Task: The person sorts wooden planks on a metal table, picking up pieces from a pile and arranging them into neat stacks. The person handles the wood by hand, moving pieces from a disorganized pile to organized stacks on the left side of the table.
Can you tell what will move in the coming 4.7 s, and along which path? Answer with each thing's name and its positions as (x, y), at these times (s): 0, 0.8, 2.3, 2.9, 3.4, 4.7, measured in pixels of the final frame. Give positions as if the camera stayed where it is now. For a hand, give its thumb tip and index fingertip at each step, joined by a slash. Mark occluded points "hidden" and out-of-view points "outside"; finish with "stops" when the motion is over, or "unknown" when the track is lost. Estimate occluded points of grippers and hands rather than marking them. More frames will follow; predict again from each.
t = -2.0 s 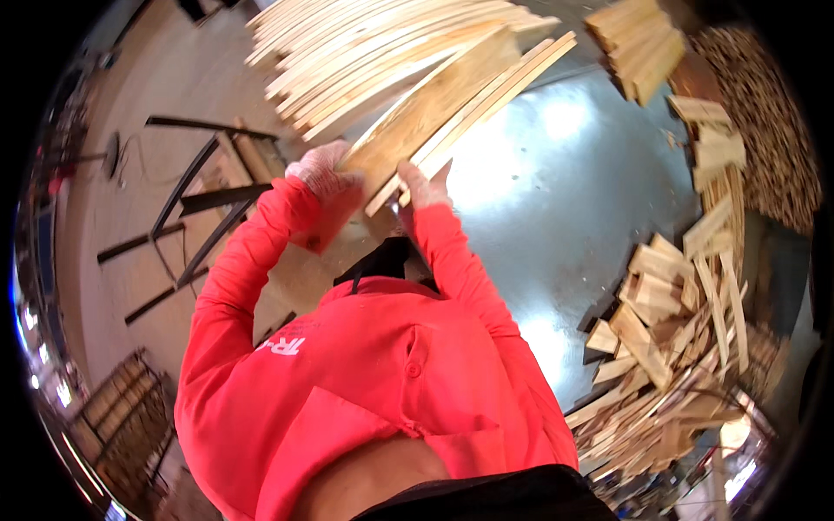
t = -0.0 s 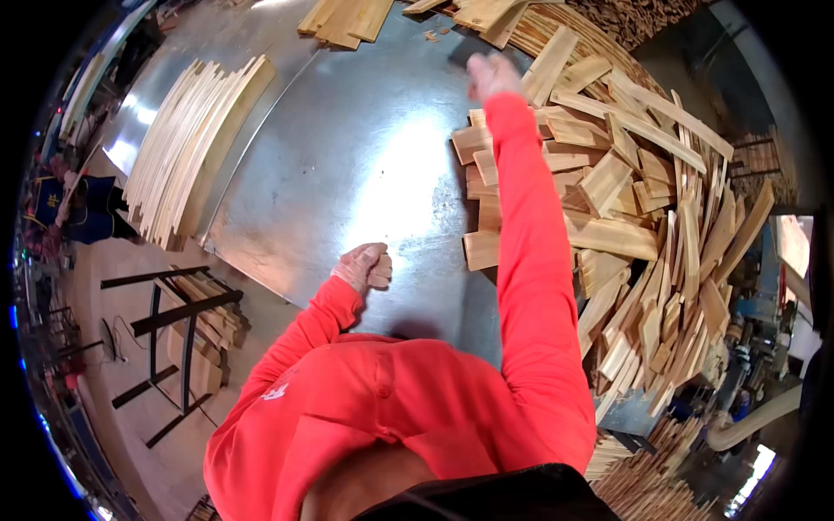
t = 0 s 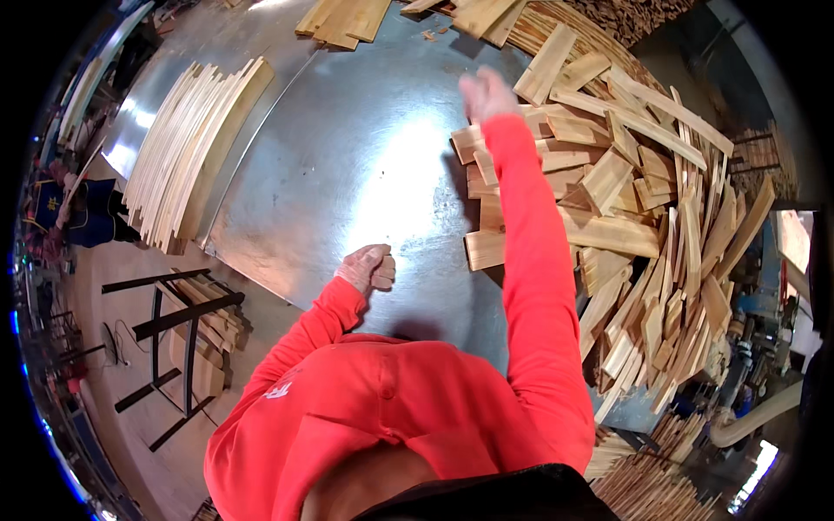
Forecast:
golden wooden plank: (593, 233) (569, 225) (398, 252) (373, 257) (298, 177) (288, 220)
knotty pinkish wooden plank: hidden (528, 189) (528, 189) (528, 189) (528, 189) (477, 216)
left hand: (380, 248)/(390, 253) (473, 302)/(476, 308) (382, 245)/(386, 241) (351, 239)/(351, 200) (278, 234)/(263, 228) (471, 253)/(475, 237)
right hand: (464, 83)/(479, 84) (604, 242)/(610, 203) (505, 277)/(512, 250) (446, 308)/(447, 292) (583, 191)/(600, 183) (597, 288)/(588, 278)

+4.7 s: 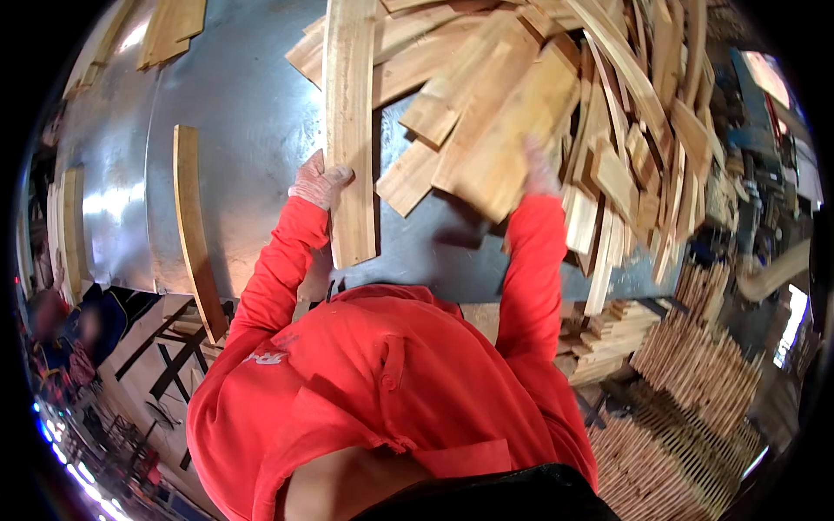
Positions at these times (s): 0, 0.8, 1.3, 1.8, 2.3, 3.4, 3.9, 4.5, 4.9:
golden wooden plank: (190, 234) (190, 234) (190, 234) (190, 234) (202, 203) (166, 232) stops
knotty pinkish wooden plank: (349, 130) (393, 203) (319, 175) (253, 203) (275, 180) (195, 230) stops
speckled yellowish wooden plank: (521, 130) (376, 151) (364, 170) (364, 170) (364, 170) (364, 170) (362, 153) (276, 207) (281, 187)
pale cream wooden plank: hidden (518, 224) (534, 173) (392, 100) (293, 134) (305, 167) (301, 191) (254, 180) (266, 166)
red-streaked wooden plank: hidden hidden hidden hidden hidden hidden (357, 229) (330, 191) (307, 171)
left hand: (348, 172)/(349, 153) (364, 194)/(383, 188) (291, 197)/(334, 186) (257, 236)/(265, 230) (219, 274)/(204, 267) (192, 259)/(173, 242) (291, 221)/(293, 216) (268, 229)/(265, 221) (267, 224)/(269, 212)
right hand: (521, 146)/(511, 140) (404, 254)/(422, 241) (497, 251)/(543, 227) (422, 228)/(460, 183) (281, 248)/(283, 225) (288, 211)/(294, 177) (346, 233)/(398, 193) (309, 248)/(346, 206) (307, 242)/(311, 209)

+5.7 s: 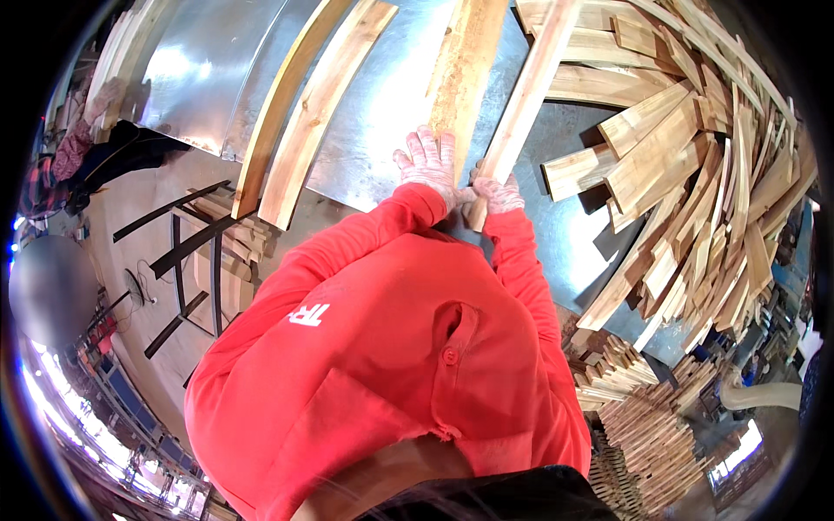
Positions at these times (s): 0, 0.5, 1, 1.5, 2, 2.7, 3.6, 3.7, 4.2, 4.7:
speckled yellowish wooden plank: (463, 78) (414, 42) hidden hidden hidden hidden hidden hidden hidden hidden
pale cream wooden plank: (450, 88) (462, 92) (462, 92) (440, 70) (424, 71) (402, 78) (408, 90) (408, 90) (434, 66) (430, 67)
red-streaked wooden plank: (528, 98) (538, 89) (527, 82) (462, 90) (441, 99) (415, 86) (415, 89) (415, 89) (441, 70) (437, 71)
light tan wooden plank: (654, 154) (654, 154) (654, 154) (654, 154) (674, 174) (570, 132) (458, 81) (458, 81) (447, 76) (479, 82)
light wooden plank: (645, 117) (645, 117) (645, 117) (645, 117) (645, 117) (645, 117) (642, 109) (633, 122) (560, 135) (444, 66)
pale yellow wooden plank: (582, 171) (582, 171) (582, 171) (582, 171) (582, 171) (582, 171) (582, 171) (582, 171) (582, 171) (614, 158)
left hand: (455, 190)/(433, 130) (396, 105)/(406, 72) (430, 39)/(403, 24) (433, 130)/(408, 103) (411, 142)/(409, 118) (397, 144)/(365, 114) outside (465, 72)/(419, 25) (412, 128)/(392, 84) (442, 158)/(420, 102)
right hand: (488, 178)/(490, 162) (514, 184)/(509, 165) (483, 174)/(485, 153) (425, 175)/(452, 141) (626, 202)/(665, 201) (575, 164)/(547, 115) (609, 105)/(648, 136) (614, 115)/(640, 144) (502, 191)/(516, 191) (573, 138)/(619, 173)

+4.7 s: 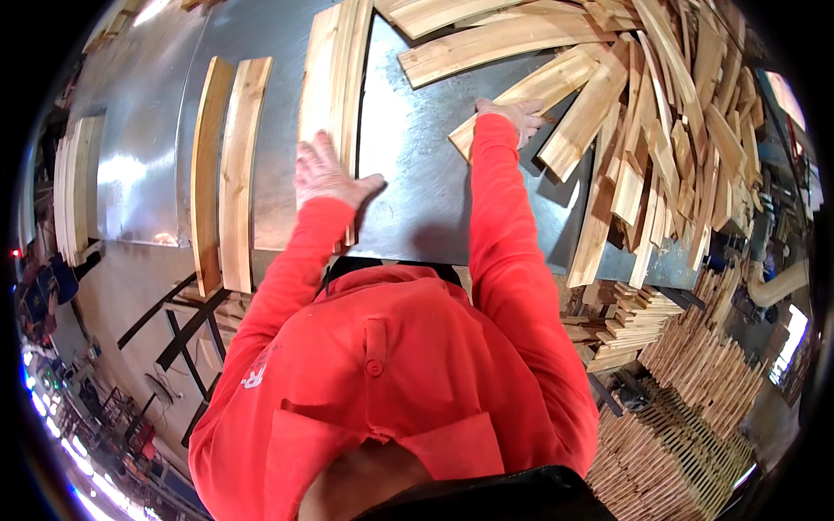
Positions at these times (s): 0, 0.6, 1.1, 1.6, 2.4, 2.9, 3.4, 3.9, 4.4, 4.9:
golden wooden plank: (206, 172) (206, 172) (206, 172) (206, 172) (206, 172) (215, 150) (185, 184) (135, 156) stops
pale cream wooden plank: (304, 100) (294, 105) (295, 96) (272, 125) (251, 164) (158, 234) (158, 234) (158, 234) (158, 234) hidden
red-streaked wooden plank: (312, 100) (304, 105) (306, 97) (285, 123) (271, 154) (181, 221) (181, 221) (181, 221) (181, 221) hidden
light tan wooden plank: (352, 91) (317, 105) (317, 97) hidden hidden hidden hidden hidden hidden hidden
light wooden plank: (322, 91) (312, 111) (325, 99) (314, 122) (327, 132) (300, 141) (300, 141) (300, 141) (300, 141) hidden
pale yellow wooden plank: (528, 98) (354, 121) (318, 105) (300, 140) (309, 140) (278, 151) (278, 151) (278, 151) (278, 151) hidden
tan wooden plank: (495, 46) (495, 46) (482, 47) (341, 125) (347, 113) (347, 113) (347, 113) (347, 113) (363, 108) (326, 117)
wide tan wooden plank: (584, 111) (584, 111) (584, 111) (584, 111) (584, 111) outside (183, 185) (174, 174) stops
left hand: (359, 176)/(317, 134) (320, 171)/(270, 141) (325, 183)/(271, 155) (321, 175)/(274, 151) (309, 199)/(299, 175) (213, 210)/(208, 207) (185, 205)/(161, 196) (208, 206)/(174, 204) (246, 200)/(215, 189) (354, 181)/(293, 153)
right hand: (482, 99)/(545, 111) (344, 204)/(346, 164) (482, 47)/(492, 51) (345, 146)/(373, 125) (324, 143)/(349, 114) (375, 27)/(378, 18) (220, 129)/(210, 131) (257, 86)/(272, 39) (353, 147)/(403, 106) (337, 168)/(341, 146)

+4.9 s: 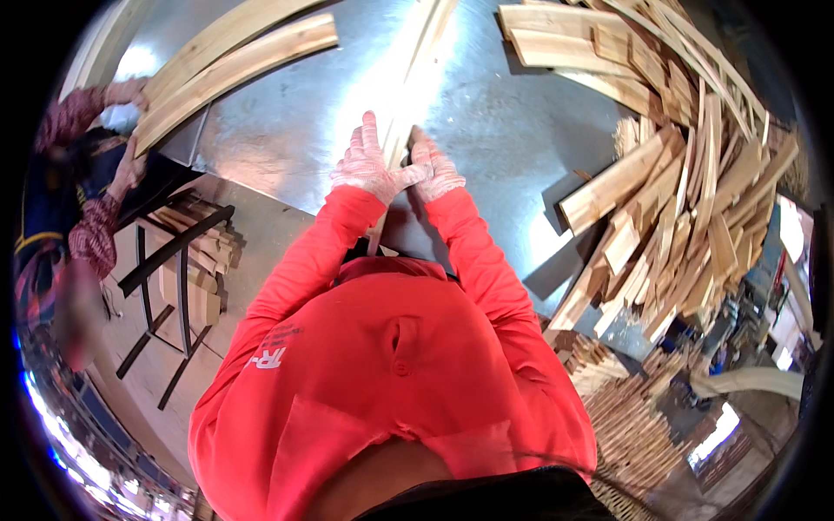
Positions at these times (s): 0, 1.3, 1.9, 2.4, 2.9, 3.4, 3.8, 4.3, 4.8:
bunch of light wooden planks: (401, 91) (321, 113) (300, 79) (342, 53) (429, 129) (429, 129) (429, 129) hidden hidden
pale grained wooden plank: hidden hidden hidden (653, 194) (594, 220) (559, 152) (550, 159) (519, 162) (483, 118)
wide pale wooden plank: hidden hidden hidden hidden (626, 189) (615, 190) (480, 159) (434, 132) (487, 158)
cream wooden plank: hidden hidden hidden hidden (591, 204) (591, 204) (591, 204) (591, 204) (565, 195)
left hand: (417, 172)/(364, 117) (325, 157)/(304, 120) (333, 137)/(281, 106) (306, 163)/(283, 129) (661, 185)/(639, 144) (498, 188)/(485, 174) (456, 156)/(486, 171) (431, 165)/(421, 164) (473, 195)/(469, 188)
right hand: (402, 151)/(408, 130) (352, 192)/(363, 165) (345, 163)/(343, 130) (609, 214)/(643, 233) (595, 250)/(615, 248) (567, 233)/(555, 218) (496, 252)/(484, 247) (464, 189)/(513, 176) (520, 218)/(549, 212)

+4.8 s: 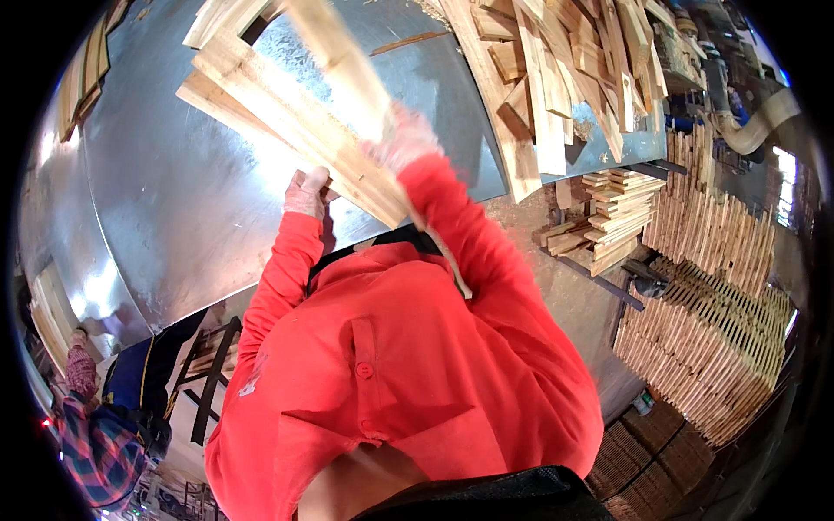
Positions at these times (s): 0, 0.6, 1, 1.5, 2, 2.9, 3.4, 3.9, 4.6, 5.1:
pale grained wooden plank: (248, 117) (279, 111) (277, 105) (129, 211) (173, 221) (109, 220) hidden hidden hidden hidden
wide pale wooden plank: (302, 128) (318, 131) (314, 110) (155, 191) (191, 207) (119, 218) hidden hidden hidden hidden
cream wooden plank: (358, 91) (350, 136) (330, 107) (159, 177) (182, 207) (125, 216) hidden hidden hidden hidden
long tan wooden plank: (495, 98) (486, 80) (362, 94) (193, 166) (193, 196) (133, 214) hidden hidden hidden hidden
long light wooden plank: hidden hidden hidden hidden hidden hidden (532, 58) (433, 60) (176, 186) (170, 238)
pale knotted wooden plank: hidden hidden hidden hidden hidden hidden hidden (385, 51) (179, 163) (194, 133)
left hand: (316, 167)/(319, 162) (342, 158)/(339, 153) (349, 171)/(365, 156) (269, 247)/(248, 229) (198, 234)/(177, 219) (163, 269)/(138, 281) (500, 0)/(479, 7) (363, 18)/(344, 27) (234, 181)/(227, 168) (185, 254)/(179, 251)
right hand: (362, 146)/(395, 110) (485, 170)/(519, 152) (411, 214)/(440, 162) (277, 262)/(265, 189) (248, 231)/(252, 208) (528, 70)/(559, 53) (561, 124)/(582, 102) (506, 120)/(515, 78) (255, 240)/(258, 193) (282, 182)/(269, 127)

